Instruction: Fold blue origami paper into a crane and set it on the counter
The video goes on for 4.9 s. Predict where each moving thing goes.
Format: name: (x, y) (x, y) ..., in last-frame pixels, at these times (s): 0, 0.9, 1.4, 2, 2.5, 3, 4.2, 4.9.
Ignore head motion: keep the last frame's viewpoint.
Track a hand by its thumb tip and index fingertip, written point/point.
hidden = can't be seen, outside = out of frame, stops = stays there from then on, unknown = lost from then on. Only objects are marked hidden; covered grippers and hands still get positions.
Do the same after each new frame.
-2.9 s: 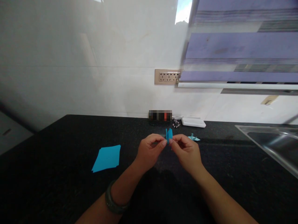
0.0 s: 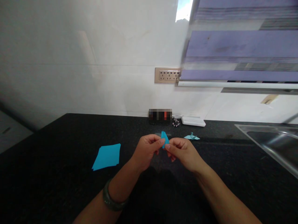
bright blue origami crane: (165, 139) (162, 144) (162, 146) (165, 147) (166, 138) (165, 136) (167, 136) (168, 135)
left hand: (167, 141)/(164, 146) (169, 145)/(163, 152) (163, 137)/(160, 150) (167, 140)/(165, 146) (167, 142)/(165, 139) (166, 139)/(164, 138) (167, 143)/(165, 140) (165, 142)/(165, 140)
right hand: (166, 146)/(168, 153) (161, 152)/(166, 163) (162, 149)/(167, 162) (164, 146)/(167, 155) (168, 140)/(167, 145) (170, 139)/(166, 141) (169, 140)/(171, 138) (170, 140)/(171, 142)

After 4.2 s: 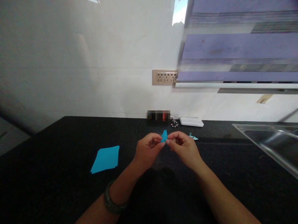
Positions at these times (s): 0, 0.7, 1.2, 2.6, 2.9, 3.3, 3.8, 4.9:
left hand: (164, 144)/(162, 141) (163, 143)/(163, 141) (163, 143)/(163, 143) (167, 147)/(164, 145) (164, 144)/(165, 146) (166, 146)/(162, 143) (167, 145)/(167, 146) (165, 143)/(164, 144)
right hand: (167, 141)/(168, 139) (167, 141)/(169, 143) (167, 140)/(168, 139) (169, 148)/(168, 146) (170, 148)/(168, 148) (166, 143)/(166, 144) stops

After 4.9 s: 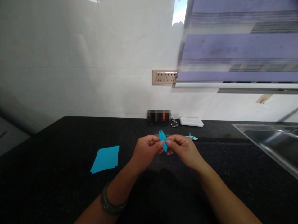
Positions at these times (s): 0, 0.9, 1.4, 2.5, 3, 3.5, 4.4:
left hand: (165, 142)/(164, 144) (165, 143)/(165, 146) (162, 138)/(163, 142) (168, 146)/(168, 137) (165, 145)/(163, 135) (164, 145)/(162, 141) (167, 146)/(163, 143)
right hand: (166, 142)/(164, 145) (167, 140)/(166, 147) (165, 142)/(164, 144) (167, 140)/(168, 140) (166, 141)/(167, 141) (165, 142)/(167, 140) (167, 145)/(166, 143)

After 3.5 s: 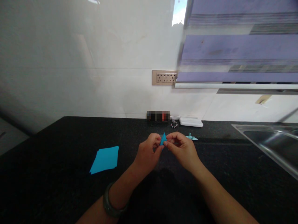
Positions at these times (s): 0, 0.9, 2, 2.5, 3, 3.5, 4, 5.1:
bright blue origami crane: (163, 139) (164, 143) (164, 144) (165, 142) (166, 142) (164, 140) (163, 141) (162, 147)
left hand: (164, 146)/(161, 142) (166, 146)/(163, 143) (166, 145)/(161, 140) (166, 145)/(166, 147) (165, 144)/(165, 149) (164, 142)/(162, 147) (166, 142)/(167, 142) (165, 143)/(166, 143)
right hand: (165, 143)/(167, 140) (166, 146)/(165, 143) (166, 145)/(165, 146) (166, 145)/(166, 145) (167, 144)/(166, 146) (164, 144)/(166, 146) (166, 143)/(167, 148) (167, 142)/(167, 144)

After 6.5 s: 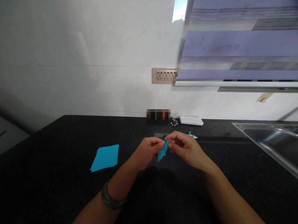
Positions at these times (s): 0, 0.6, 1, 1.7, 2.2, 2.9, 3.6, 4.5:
bright blue origami crane: (162, 151) (163, 152) (162, 151) (162, 149) (162, 148) (162, 144) (164, 143) (167, 146)
left hand: (166, 142)/(167, 149) (168, 148)/(168, 150) (168, 146)/(168, 151) (166, 142)/(168, 144) (166, 141)/(166, 144) (162, 137)/(166, 135) (166, 140)/(163, 146) (164, 145)/(160, 155)
right hand: (169, 145)/(165, 141) (172, 147)/(169, 148) (171, 146)/(168, 149) (172, 146)/(166, 147) (170, 147)/(168, 150) (171, 138)/(167, 143) (169, 140)/(167, 143) (168, 146)/(171, 154)

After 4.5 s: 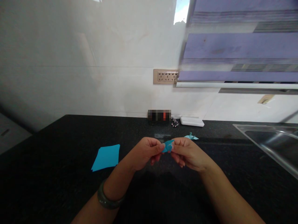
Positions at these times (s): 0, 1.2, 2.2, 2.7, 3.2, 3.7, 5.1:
bright blue origami crane: (168, 146) (167, 142) (169, 142) (169, 139) (162, 135) (165, 137) (165, 140)
left hand: (165, 145)/(161, 155) (164, 144)/(161, 151) (165, 145)/(164, 152) (166, 142)/(168, 148) (163, 138)/(165, 140) (167, 142)/(167, 144) (165, 142)/(163, 147)
right hand: (169, 146)/(172, 154) (173, 141)/(174, 147) (174, 140)/(177, 148) (171, 135)/(174, 143) (168, 142)/(171, 139) (173, 142)/(168, 135) (178, 135)/(174, 135)

